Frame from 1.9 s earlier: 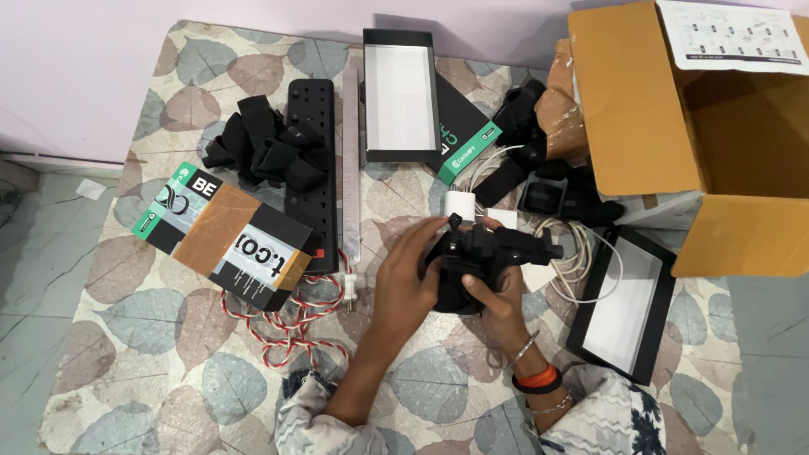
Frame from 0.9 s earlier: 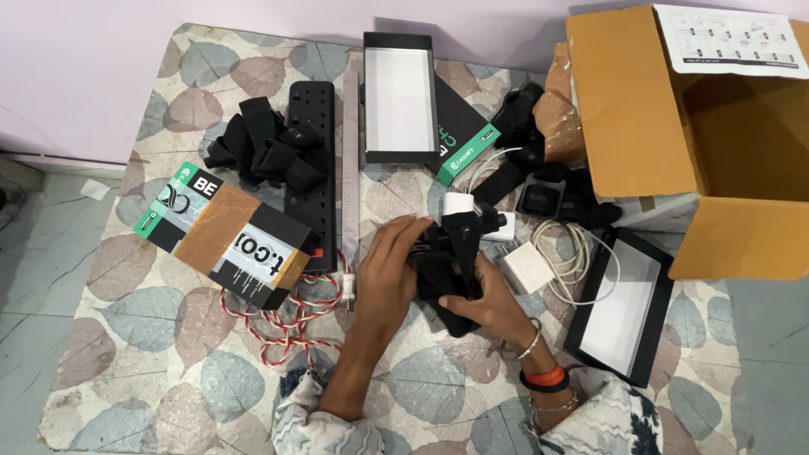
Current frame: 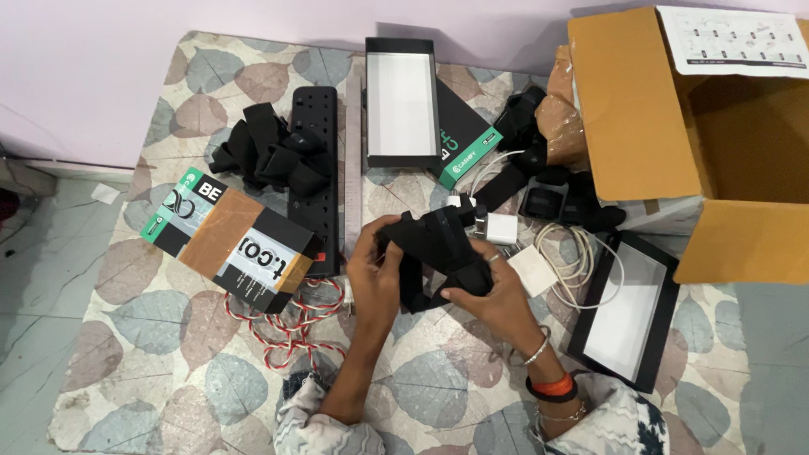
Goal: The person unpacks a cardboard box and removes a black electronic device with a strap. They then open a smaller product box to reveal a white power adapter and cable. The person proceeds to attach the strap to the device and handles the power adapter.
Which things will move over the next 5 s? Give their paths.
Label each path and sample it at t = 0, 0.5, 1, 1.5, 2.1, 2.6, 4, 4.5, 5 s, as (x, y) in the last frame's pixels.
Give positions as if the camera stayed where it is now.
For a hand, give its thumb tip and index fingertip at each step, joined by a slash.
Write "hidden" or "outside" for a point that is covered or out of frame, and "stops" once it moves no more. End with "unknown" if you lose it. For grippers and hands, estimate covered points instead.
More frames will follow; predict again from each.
black camera mount with elastic strap: (437, 253) (437, 256) (439, 255) (445, 254) (469, 267) (469, 263) (472, 257) (455, 259) (457, 265)
left hand: (400, 238)/(398, 220) (402, 238)/(399, 220) (391, 233)/(388, 220) (404, 242)/(415, 227) (425, 254)/(449, 271) (423, 258)/(448, 271) (460, 267)/(443, 220) (431, 253)/(451, 232) (425, 249)/(459, 231)
right hand: (446, 295)/(458, 247) (481, 293)/(457, 259) (461, 289)/(461, 267) (473, 272)/(474, 260) (482, 270)/(480, 260) (479, 294)/(472, 268) (466, 280)/(508, 225) (474, 274)/(478, 233) (463, 278)/(472, 243)

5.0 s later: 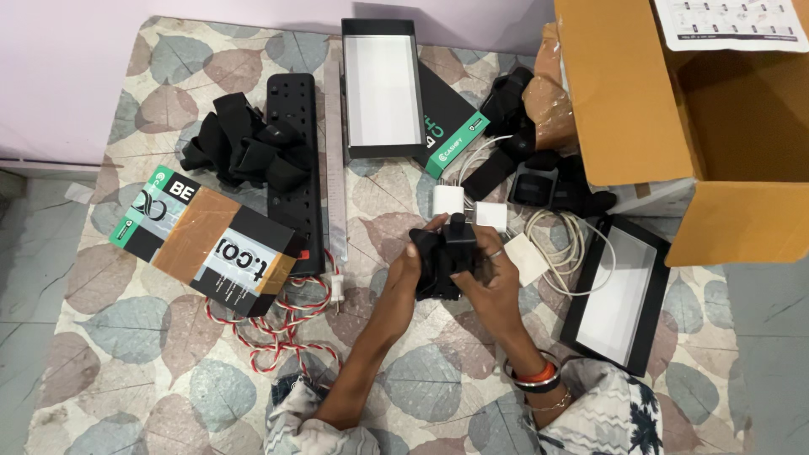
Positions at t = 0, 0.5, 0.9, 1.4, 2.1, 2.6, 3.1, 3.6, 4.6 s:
left hand: (408, 242)/(444, 220) (428, 250)/(443, 220) (401, 242)/(429, 232) (429, 251)/(428, 256) (452, 268)/(446, 270) (450, 268)/(435, 219) (457, 276)/(455, 244) (459, 268)/(438, 228) (463, 269)/(450, 239)
right hand: (449, 269)/(457, 233) (457, 256)/(464, 230) (451, 253)/(463, 231) (458, 249)/(471, 232) (461, 252)/(475, 231) (454, 258)/(464, 238) (464, 259)/(471, 235) (459, 262)/(460, 245) (468, 257)/(460, 240)

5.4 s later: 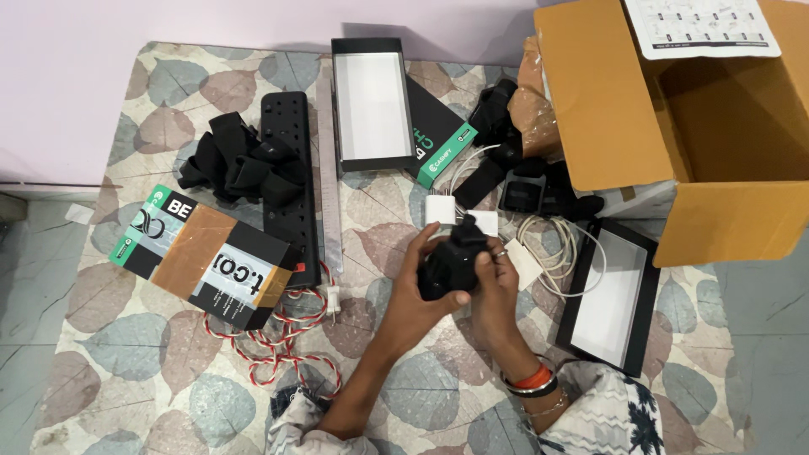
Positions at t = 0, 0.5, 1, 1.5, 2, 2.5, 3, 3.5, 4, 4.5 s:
black camera mount with elastic strap: (453, 262) (426, 247) (415, 247) (400, 245) (396, 244) (399, 245) (399, 246) (401, 247) (398, 241) (395, 238)
left hand: (471, 296)/(437, 228) (414, 254)/(378, 213) (434, 270)/(369, 212) (409, 259)/(369, 215) (409, 257)/(368, 217) (414, 259)/(373, 218) (419, 262)/(368, 218) (421, 262)/(366, 215) (412, 254)/(357, 218) (412, 254)/(351, 208)
right hand: (483, 253)/(470, 240) (451, 264)/(461, 234) (432, 273)/(453, 232) (451, 267)/(457, 254) (452, 268)/(456, 254) (456, 263)/(455, 266) (453, 261)/(447, 275) (453, 255)/(444, 276) (454, 259)/(444, 273) (441, 272)/(442, 258)

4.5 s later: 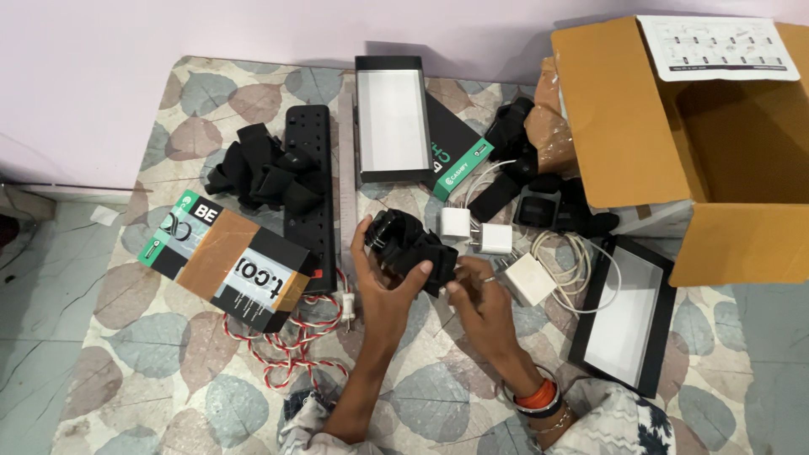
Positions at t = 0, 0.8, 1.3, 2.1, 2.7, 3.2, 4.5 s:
black camera mount with elastic strap: (411, 250) (443, 279) (444, 283) (430, 276) (448, 293) (448, 293) (454, 298)
left hand: (427, 266)/(370, 220) (454, 303)/(429, 232) (454, 301)/(430, 236) (445, 292)/(410, 232) (459, 319)/(442, 247) (462, 317)/(440, 246) (467, 323)/(446, 250)
right hand: (455, 285)/(457, 272) (480, 274)/(480, 260) (468, 270)/(475, 251) (464, 274)/(460, 264) (494, 269)/(479, 276) (493, 274)/(485, 278) (501, 271)/(491, 282)

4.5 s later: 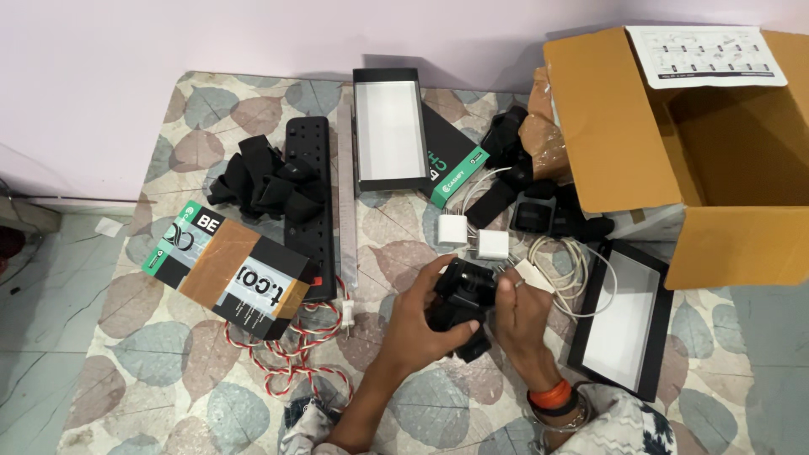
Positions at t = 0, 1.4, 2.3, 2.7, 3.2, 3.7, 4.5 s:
black camera mount with elastic strap: (461, 303) (449, 261) (452, 282) (456, 295) (453, 295) (457, 296) (464, 291)
left hand: (474, 328)/(453, 256) (443, 275)/(412, 232) (446, 285)/(432, 239) (461, 307)/(447, 251) (459, 306)/(443, 253) (464, 304)/(451, 250) (468, 307)/(451, 252)
right hand: (508, 276)/(498, 288) (450, 292)/(464, 243) (498, 275)/(489, 250) (501, 271)/(488, 282) (501, 273)/(489, 283) (502, 277)/(498, 282) (508, 268)/(497, 274)

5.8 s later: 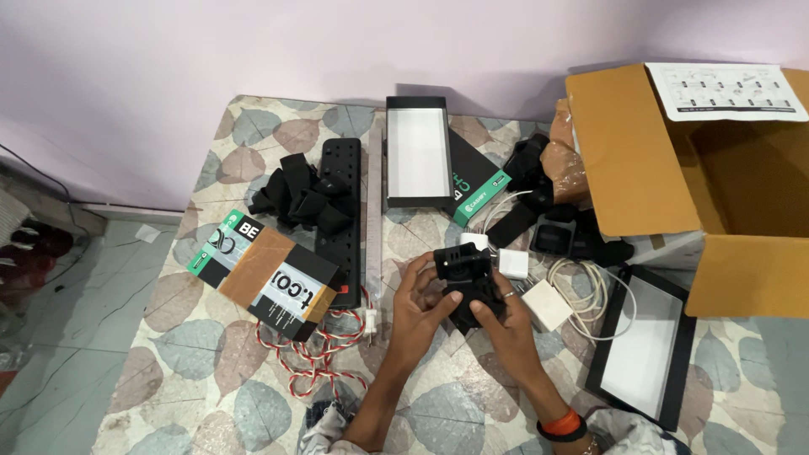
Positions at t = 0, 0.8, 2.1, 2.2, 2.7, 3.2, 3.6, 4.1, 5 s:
left hand: (458, 295)/(439, 253) (460, 295)/(445, 255) (458, 292)/(450, 255) (457, 289)/(449, 257) (454, 286)/(443, 264) (455, 290)/(446, 266) (444, 286)/(447, 270) (465, 301)/(452, 269) (466, 300)/(455, 262)
right hand: (474, 303)/(483, 266) (479, 302)/(483, 271) (509, 283)/(497, 264) (504, 284)/(497, 264) (480, 297)/(493, 277) (472, 306)/(480, 299) (461, 313)/(470, 307) (473, 303)/(480, 293) (485, 290)/(496, 288)

